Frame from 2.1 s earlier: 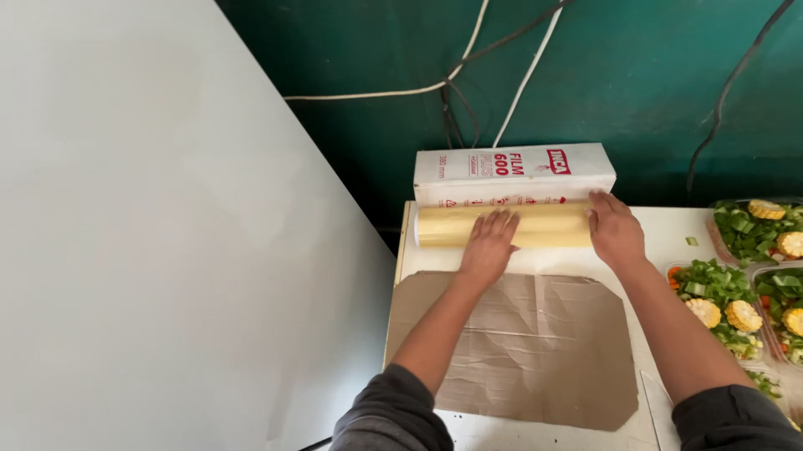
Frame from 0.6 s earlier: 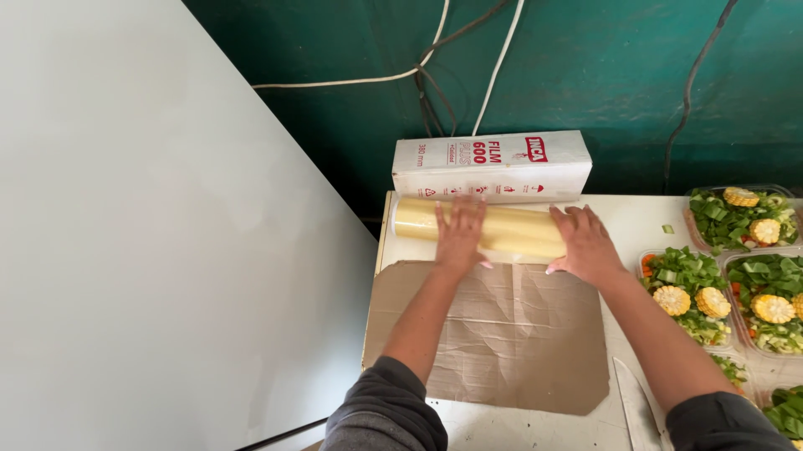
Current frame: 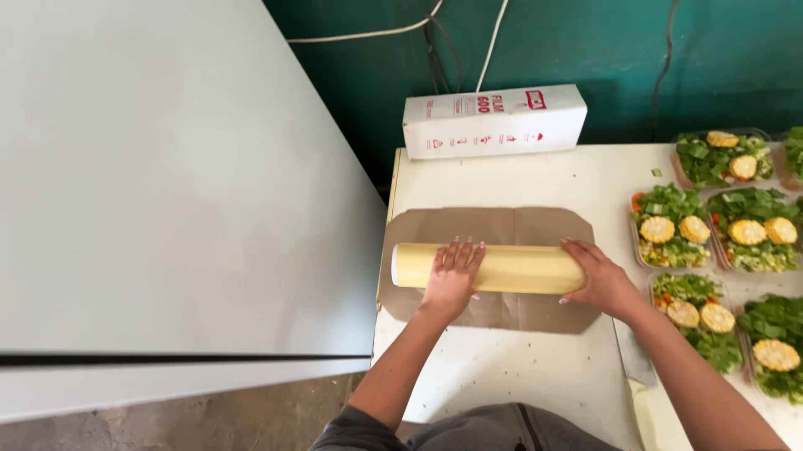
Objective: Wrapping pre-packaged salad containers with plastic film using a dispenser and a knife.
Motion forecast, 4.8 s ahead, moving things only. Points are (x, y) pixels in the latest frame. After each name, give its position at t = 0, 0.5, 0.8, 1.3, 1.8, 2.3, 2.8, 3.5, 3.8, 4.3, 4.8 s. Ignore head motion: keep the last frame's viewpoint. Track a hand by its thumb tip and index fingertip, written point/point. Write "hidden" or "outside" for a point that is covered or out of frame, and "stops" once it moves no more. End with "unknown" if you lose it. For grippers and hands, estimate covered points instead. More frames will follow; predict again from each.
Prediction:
roll of yellowish plastic film: (489, 268) (490, 294) (493, 291) (493, 283) (493, 277) (492, 275) (493, 275) (514, 303) (520, 301) (519, 293) (519, 293)
left hand: (474, 296)/(481, 246) (511, 328)/(510, 273) (507, 318)/(511, 270) (510, 311)/(515, 259) (520, 284)/(511, 249) (516, 313)/(512, 244) (529, 300)/(491, 236) (446, 325)/(442, 268) (447, 321)/(438, 273) (430, 303)/(433, 290) (431, 298)/(428, 285)
right hand: (564, 302)/(564, 241) (560, 327)/(566, 271) (563, 329)/(572, 297) (571, 323)/(583, 280) (576, 282)/(575, 269) (567, 295)/(570, 261) (621, 255)/(646, 232) (520, 331)/(490, 273) (515, 319)/(492, 266) (501, 319)/(498, 264) (502, 318)/(500, 261)

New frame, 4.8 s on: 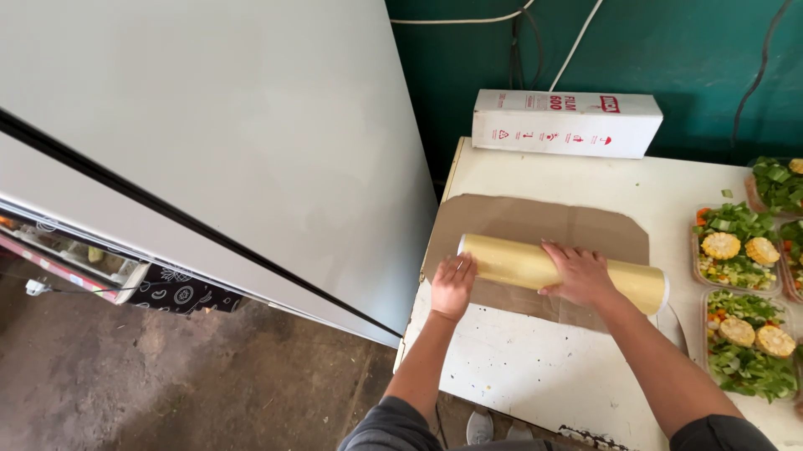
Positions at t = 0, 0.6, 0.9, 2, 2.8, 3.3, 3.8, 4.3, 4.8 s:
left hand: (473, 270)/(474, 253) (475, 276)/(472, 248) (484, 279)/(482, 235) (525, 288)/(526, 232) (483, 287)/(488, 239) (474, 268)/(470, 230) (474, 277)/(470, 240) (532, 299)/(526, 237) (531, 298)/(540, 243)
right hand: (542, 295)/(546, 242) (543, 295)/(545, 241) (546, 295)/(545, 240) (547, 293)/(546, 245) (546, 288)/(541, 242) (546, 291)/(541, 243) (544, 287)/(540, 244) (541, 284)/(547, 256) (543, 298)/(571, 254)

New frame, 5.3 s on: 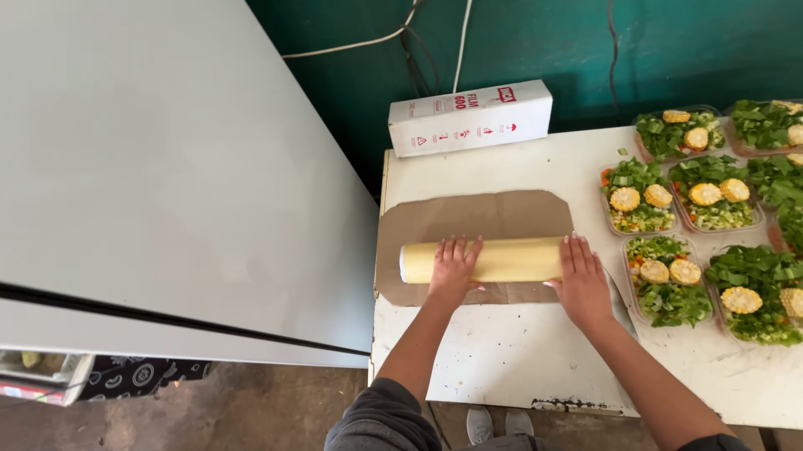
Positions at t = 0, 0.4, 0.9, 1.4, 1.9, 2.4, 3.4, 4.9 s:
roll of yellowish plastic film: (494, 261) (495, 261) (492, 260) (490, 248) (490, 244) (487, 245) (486, 244) (480, 247)
left hand: (483, 289)/(479, 238) (483, 290)/(479, 238) (503, 291)/(501, 234) (543, 271)/(532, 221) (543, 250)/(532, 215) (528, 230)/(523, 217) (530, 230)/(523, 216) (399, 264)/(396, 258)
right hand: (548, 281)/(566, 240) (560, 283)/(569, 260) (567, 285)/(581, 245) (573, 248)/(574, 228) (563, 243)/(564, 239) (576, 237)/(561, 239) (580, 207)/(567, 235) (496, 269)/(468, 227)

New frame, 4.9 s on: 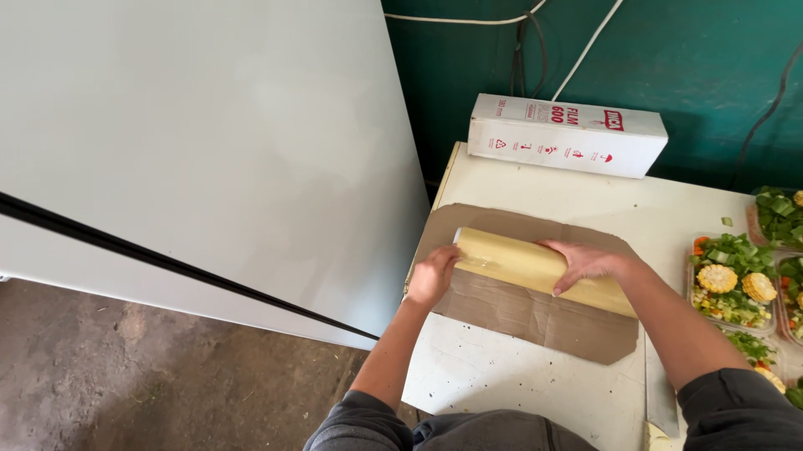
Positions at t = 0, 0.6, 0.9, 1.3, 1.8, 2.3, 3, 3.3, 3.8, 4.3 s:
roll of yellowish plastic film: (547, 271) (560, 270) (565, 266) (562, 263) stops
left hand: (455, 258)/(455, 252) (468, 259)/(463, 253) (470, 254)/(463, 250) (468, 246)/(473, 241) (468, 241)/(471, 241) (466, 237)/(468, 238) (482, 239)/(479, 222) (579, 300)/(576, 231) (569, 297)/(571, 238) (567, 297)/(572, 239)
right hand: (557, 299)/(537, 244) (506, 277)/(502, 242) (500, 265)/(502, 248) (537, 278)/(539, 248) (585, 282)/(585, 271) (601, 301)/(604, 284) (611, 309)/(614, 250) (611, 299)/(608, 252) (580, 284)/(593, 242) (592, 308)/(588, 274)

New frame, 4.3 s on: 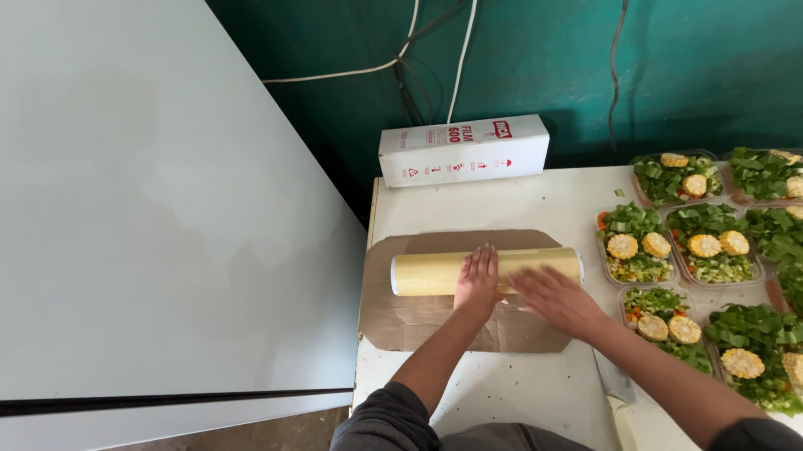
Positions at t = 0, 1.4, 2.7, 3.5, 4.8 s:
left hand: (504, 302)/(491, 248) (505, 302)/(489, 248) (503, 304)/(489, 246) (538, 289)/(530, 284) (414, 269)/(409, 245)
right hand: (524, 308)/(511, 278) (551, 282)/(549, 267) (539, 287)/(542, 280) (553, 281)/(546, 260) (567, 273)/(568, 270)

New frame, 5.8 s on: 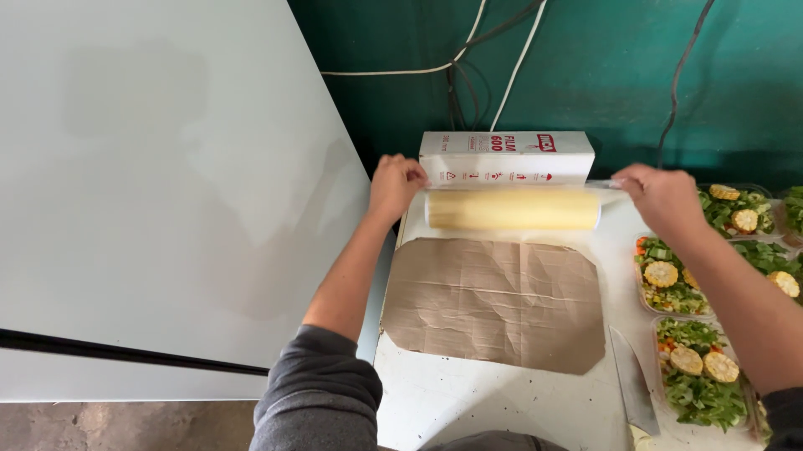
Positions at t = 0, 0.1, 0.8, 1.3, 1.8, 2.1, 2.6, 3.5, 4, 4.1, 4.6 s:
roll of yellowish plastic film: (512, 209) (510, 198) (506, 199) (511, 207) (506, 193) (494, 231) (487, 230) (504, 189) stops
left hand: (428, 185)/(423, 180) (425, 166)/(420, 162) (406, 109)/(397, 100) (361, 91)/(344, 85) (293, 231)/(282, 235) (307, 445)/outside outside (401, 419)/(402, 417) (409, 420)/(407, 402) (412, 417)/(408, 402) (413, 425)/(413, 426)
right hand: (616, 182)/(618, 179) (622, 167)/(622, 164) (664, 95)/(659, 91) (774, 31)/(758, 28) outside outside outside outside outside/(530, 446) outside/(526, 439) outside/(528, 431)

